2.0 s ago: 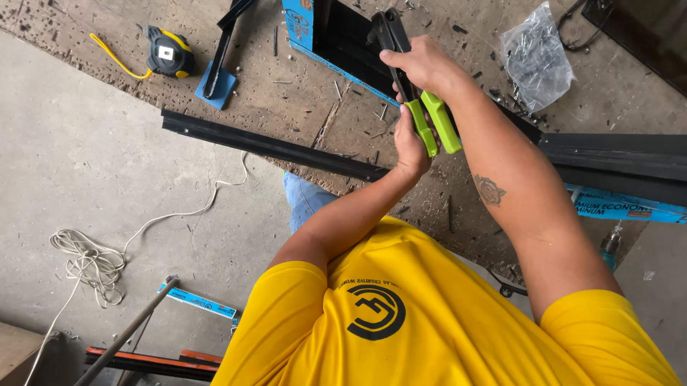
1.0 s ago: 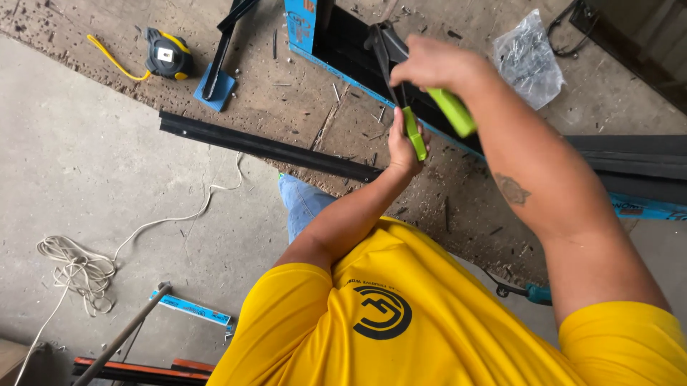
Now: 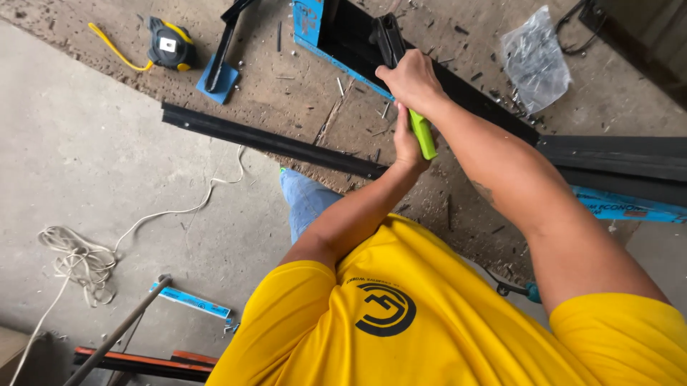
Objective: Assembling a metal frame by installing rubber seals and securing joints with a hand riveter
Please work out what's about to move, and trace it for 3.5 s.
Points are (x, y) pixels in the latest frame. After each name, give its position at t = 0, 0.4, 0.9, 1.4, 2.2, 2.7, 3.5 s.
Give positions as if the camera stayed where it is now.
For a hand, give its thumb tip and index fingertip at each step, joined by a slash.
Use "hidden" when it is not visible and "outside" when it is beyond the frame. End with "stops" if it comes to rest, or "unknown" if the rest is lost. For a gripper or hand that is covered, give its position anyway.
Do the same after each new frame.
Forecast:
hand riveter with green handles: (407, 88) (411, 84) (402, 85) (414, 87) (412, 83) (499, 218) (503, 234)
black metal frame with blue film: (451, 93) (451, 93) (451, 93) (451, 93) (451, 93) (477, 103) (527, 128)
left hand: (399, 104)/(424, 113) (397, 102)/(415, 119) (385, 101)/(421, 104) (397, 102)/(416, 124) (391, 99)/(431, 103) outside outside
right hand: (379, 68)/(398, 85) (387, 39)/(408, 49) (372, 65)/(389, 83) (381, 85)/(413, 43) (388, 64)/(399, 90) (484, 216)/(496, 224) (540, 188)/(582, 219)

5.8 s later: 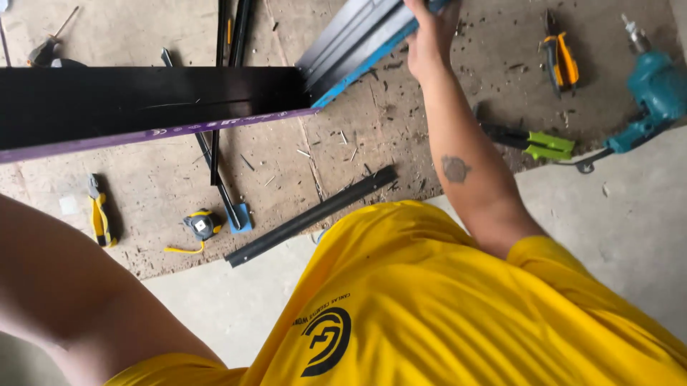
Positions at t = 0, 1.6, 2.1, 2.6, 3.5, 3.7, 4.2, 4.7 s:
black metal frame with blue film: (215, 99) (376, 87) (375, 87) (368, 89) stops

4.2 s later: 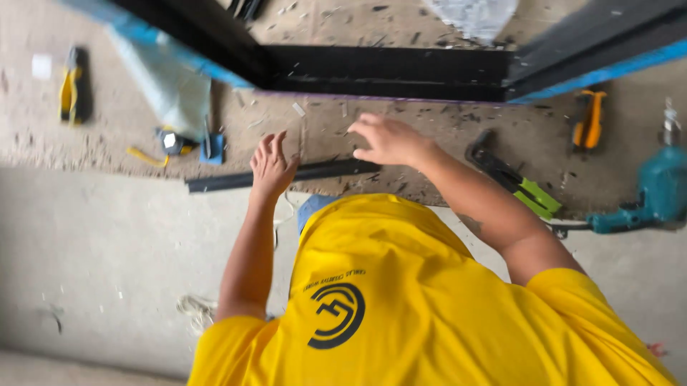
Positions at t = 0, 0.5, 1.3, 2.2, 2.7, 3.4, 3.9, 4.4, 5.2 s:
long black metal strip: (288, 175) (291, 173) (375, 114) (388, 86) (370, 51) (416, 89) (390, 73) stops
left hand: (295, 155)/(281, 132) (285, 184)/(279, 172) (330, 159)/(318, 166) (361, 92)/(357, 77) (373, 39)/(350, 37) (388, 119)/(386, 132) (371, 95)/(370, 85) (385, 87)/(385, 66) (381, 85)/(395, 73)
right hand: (357, 153)/(353, 132) (338, 162)/(333, 155) (468, 56)/(458, 78) (400, 142)/(403, 140) (391, 173)/(407, 186) (496, 100)/(494, 101) (481, 73)/(472, 85) (474, 73)/(465, 83) (443, 85)/(451, 77)

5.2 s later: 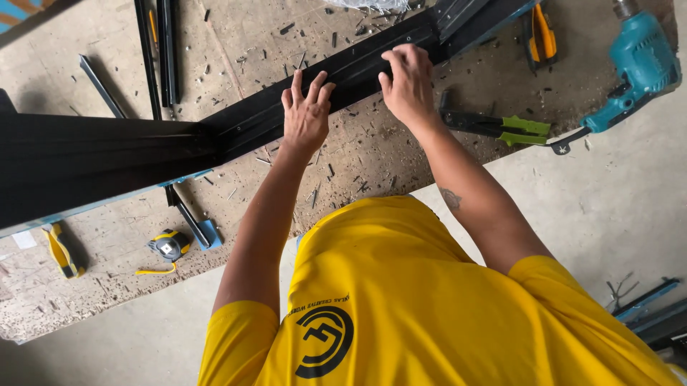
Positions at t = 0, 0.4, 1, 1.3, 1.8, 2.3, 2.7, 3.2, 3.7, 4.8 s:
long black metal strip: (328, 89) (328, 94) (331, 95) (336, 95) (336, 97) (337, 98) (336, 96) (336, 95) (312, 71) (302, 63)
left hand: (325, 101)/(332, 83) (321, 107)/(336, 86) (318, 108)/(339, 87) (328, 112)/(342, 88) (331, 103)/(340, 90) (330, 102)/(340, 90) (328, 104)/(340, 91) (329, 101)/(339, 90) (311, 67)/(318, 65) (284, 42)/(277, 44)
right hand: (382, 70)/(386, 59) (389, 72)/(386, 63) (393, 72)/(392, 67) (396, 74)/(395, 68) (401, 78)/(397, 63) (399, 99)/(394, 79) (400, 99)/(394, 79) (401, 99)/(395, 78) (400, 98)/(395, 78) (416, 87)/(410, 80)

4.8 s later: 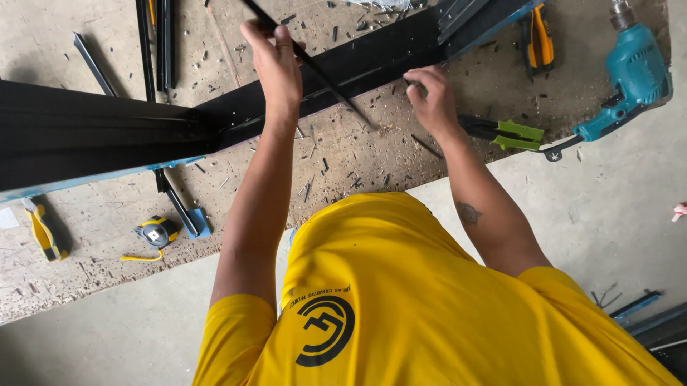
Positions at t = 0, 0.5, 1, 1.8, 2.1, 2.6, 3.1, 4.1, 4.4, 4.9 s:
long black metal strip: (295, 50) (354, 101) (338, 96) (331, 85) (328, 85) stops
left hand: (278, 28)/(271, 30) (332, 126)/(332, 111) (341, 106)/(347, 92) (322, 100)/(333, 83) (323, 93)/(331, 82) (329, 88)/(330, 81) (327, 87)/(330, 80) stops
right hand: (410, 84)/(405, 77) (419, 98)/(416, 93) (415, 102)/(413, 97) (412, 94)/(410, 86) (400, 97)/(397, 92) (398, 101)/(395, 95) (398, 103)/(395, 97) (405, 102)/(401, 95) (445, 135)/(457, 96) (472, 135)/(467, 103)

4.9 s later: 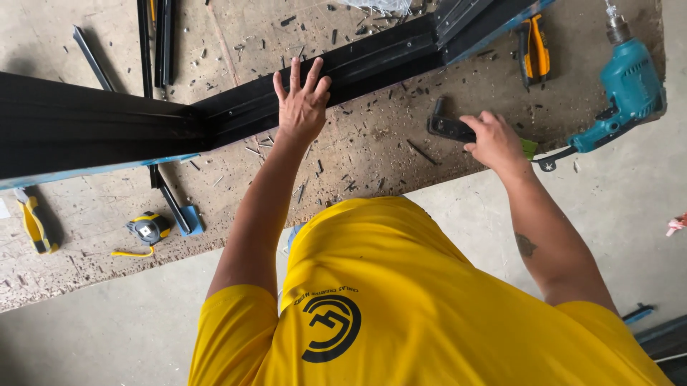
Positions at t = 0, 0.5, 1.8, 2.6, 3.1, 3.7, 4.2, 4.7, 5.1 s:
hand riveter with green handles: (483, 135) (483, 134) (482, 135) (330, 144) (297, 163) (292, 157) (293, 164) (326, 153) (330, 147)
long black metal strip: (324, 89) (324, 88) (324, 88) (313, 99) stops
left hand: (321, 92)/(327, 83) (322, 92)/(327, 82) (322, 91)/(328, 81) (345, 173)/(344, 168) (290, 188)/(292, 179) (289, 184)/(290, 174) (304, 196)/(296, 185) (330, 186)/(322, 173) (332, 182)/(324, 168)
right hand: (466, 147)/(463, 115) (466, 146)/(462, 116) (466, 146)/(463, 116) (358, 97)/(350, 83) (378, 15)/(375, 19) (362, 77)/(359, 81) (403, 158)/(397, 149) (406, 165)/(408, 163) (403, 163)/(406, 156)

